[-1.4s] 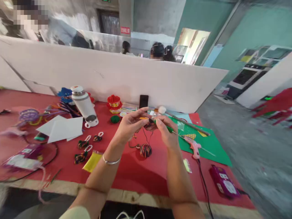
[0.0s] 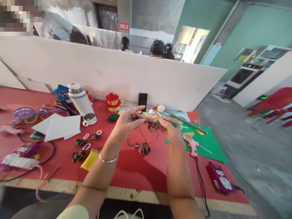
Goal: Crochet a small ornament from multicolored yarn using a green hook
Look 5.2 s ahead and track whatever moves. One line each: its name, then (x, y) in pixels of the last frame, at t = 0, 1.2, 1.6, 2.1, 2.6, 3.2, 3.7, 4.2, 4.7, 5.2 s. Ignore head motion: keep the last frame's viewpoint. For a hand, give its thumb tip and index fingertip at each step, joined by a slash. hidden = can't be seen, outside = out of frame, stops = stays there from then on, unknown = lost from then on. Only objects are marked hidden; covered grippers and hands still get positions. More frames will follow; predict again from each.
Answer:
green crochet hook: (167, 123) (162, 121) (162, 123) (162, 123) (165, 128) (171, 132) (155, 128) (160, 129) (169, 130) (164, 125)
multicolored crocheted piece: (152, 125) (151, 125) (151, 128) (151, 129) (154, 132) (153, 127) (146, 118) (144, 120) (149, 126) (150, 122)
left hand: (146, 120)/(145, 107) (147, 123)/(151, 110) (146, 124)/(151, 112) (145, 124)/(151, 113) (147, 127)/(154, 117) (149, 123)/(148, 110) (146, 114)/(140, 103) (142, 118)/(144, 108) (144, 122)/(146, 112) (147, 120)/(146, 106)
right hand: (158, 120)/(155, 121) (160, 117)/(155, 118) (159, 118)/(154, 122) (159, 119)/(154, 122) (161, 126)/(155, 127) (159, 127)/(152, 126) (150, 124)/(145, 116) (149, 125)/(146, 120) (156, 126)/(151, 127) (154, 119)/(151, 117)

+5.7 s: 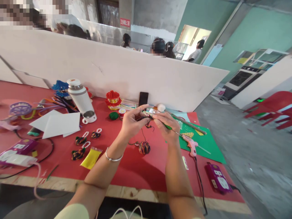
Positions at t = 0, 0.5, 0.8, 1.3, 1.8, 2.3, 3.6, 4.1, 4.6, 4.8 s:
green crochet hook: (166, 126) (166, 125) (156, 128) (171, 127) (179, 130) (179, 128) (177, 127) (177, 127) (175, 127) (174, 127)
multicolored crocheted piece: (149, 122) (149, 122) (144, 122) (144, 127) (142, 129) (147, 127) stops
left hand: (152, 120)/(150, 106) (152, 120)/(148, 104) (149, 116)/(144, 101) (147, 124)/(151, 112) (145, 128)/(152, 119) (149, 123)/(150, 119) (151, 121)/(150, 118) stops
right hand: (155, 120)/(151, 117) (157, 119)/(153, 117) (150, 122)/(149, 117) (159, 125)/(158, 122) (166, 128)/(164, 127) (168, 123)/(166, 123) (165, 122)/(161, 122) (164, 122)/(161, 122) (162, 123)/(159, 120) (161, 123)/(159, 120)

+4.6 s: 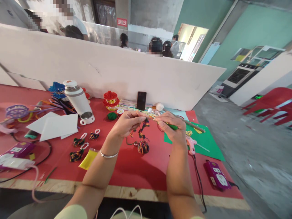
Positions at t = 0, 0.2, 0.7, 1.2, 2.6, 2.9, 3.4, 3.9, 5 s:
green crochet hook: (171, 126) (170, 125) (166, 124) (172, 123) (174, 123) (173, 123) (174, 123) (173, 123) (165, 122)
left hand: (147, 118)/(147, 118) (148, 118)/(148, 118) (148, 119)/(146, 117) (147, 115)/(146, 115) (147, 115)/(147, 115) (147, 116)/(147, 116) (148, 116)/(147, 116) (148, 115)/(147, 117) (149, 119)/(147, 105)
right hand: (158, 122)/(156, 119) (157, 122)/(155, 119) (156, 119)/(153, 116) (162, 117)/(158, 117) (163, 115)/(159, 117) (163, 116)/(159, 117) (163, 116)/(159, 117) (163, 115)/(158, 118) (156, 116)/(153, 113)

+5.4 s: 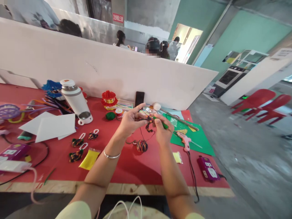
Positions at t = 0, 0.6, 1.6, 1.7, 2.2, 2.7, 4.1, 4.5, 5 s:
green crochet hook: (163, 124) (171, 127) (181, 133) (181, 133) (181, 134) (168, 137) (175, 142) (173, 147) (183, 149)
multicolored crocheted piece: (149, 124) (153, 128) (152, 130) (152, 130) (152, 130) (156, 136) (155, 138) (155, 143) (151, 143)
left hand: (149, 122)/(146, 104) (154, 124)/(151, 107) (155, 128)/(156, 114) (154, 128)/(156, 115) (155, 128)/(154, 113) (158, 132)/(160, 119) (163, 136)/(157, 117) (162, 138)/(162, 125) (157, 141)/(161, 129)
right hand: (156, 118)/(155, 115) (165, 120)/(161, 119) (169, 130)/(165, 127) (169, 129)/(166, 127) (168, 128)/(163, 127) (156, 142)/(156, 137) (164, 140)/(161, 134) (163, 149)/(163, 139) (171, 156)/(170, 143)

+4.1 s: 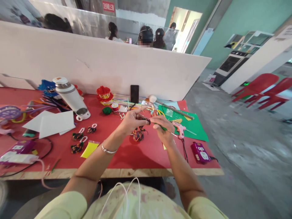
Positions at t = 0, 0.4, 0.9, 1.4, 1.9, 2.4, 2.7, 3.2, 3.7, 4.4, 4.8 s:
green crochet hook: (162, 127) (159, 131) (167, 132) (173, 131) (164, 131) (162, 131) (165, 131) (168, 128) (158, 131) (167, 130) (161, 133)
multicolored crocheted piece: (144, 125) (144, 130) (140, 130) (140, 134) (149, 129) (150, 129) (150, 129) (146, 130) (149, 122) (146, 135) (146, 132)
left hand: (151, 123)/(148, 107) (149, 124)/(151, 114) (145, 127)/(151, 117) (145, 132)/(154, 125) (154, 126)/(154, 116) (152, 125)/(150, 114) (151, 124)/(151, 115) (148, 124)/(150, 117) (150, 121)/(150, 114) (148, 127)/(152, 120) (151, 126)/(149, 114)
right hand: (152, 126)/(150, 121) (150, 134)/(150, 125) (157, 139)/(155, 128) (167, 134)/(159, 131) (161, 129)/(156, 124) (155, 126)/(155, 123) (157, 124)/(157, 123) (157, 127)/(157, 127) (153, 129)/(150, 125) (158, 127)/(155, 127) (153, 128)/(151, 126)

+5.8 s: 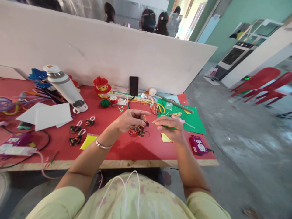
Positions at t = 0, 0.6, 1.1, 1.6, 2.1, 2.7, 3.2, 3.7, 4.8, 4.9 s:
green crochet hook: (169, 127) (158, 128) (169, 130) (170, 128) (166, 127) (164, 126) (171, 130) (163, 131) (174, 129) (174, 129)
multicolored crocheted piece: (142, 129) (146, 121) (144, 129) (147, 132) (147, 129) (143, 124) (142, 129) (145, 129) (142, 134) (142, 134)
left hand: (146, 124)/(150, 115) (152, 121)/(149, 106) (148, 124)/(151, 113) (149, 128)/(154, 118) (149, 125)/(151, 114) (149, 121)/(146, 110) (145, 126)/(149, 118) (152, 123)/(151, 109) (149, 131)/(154, 117) (149, 130)/(153, 117)
right hand: (157, 128)/(155, 124) (152, 125)/(152, 121) (157, 128)/(157, 124) (162, 129)/(159, 127) (155, 126)/(153, 122) (153, 128)/(149, 125) (160, 131)/(155, 129) (154, 127)/(151, 124) (162, 131)/(160, 128) (163, 131)/(160, 128)

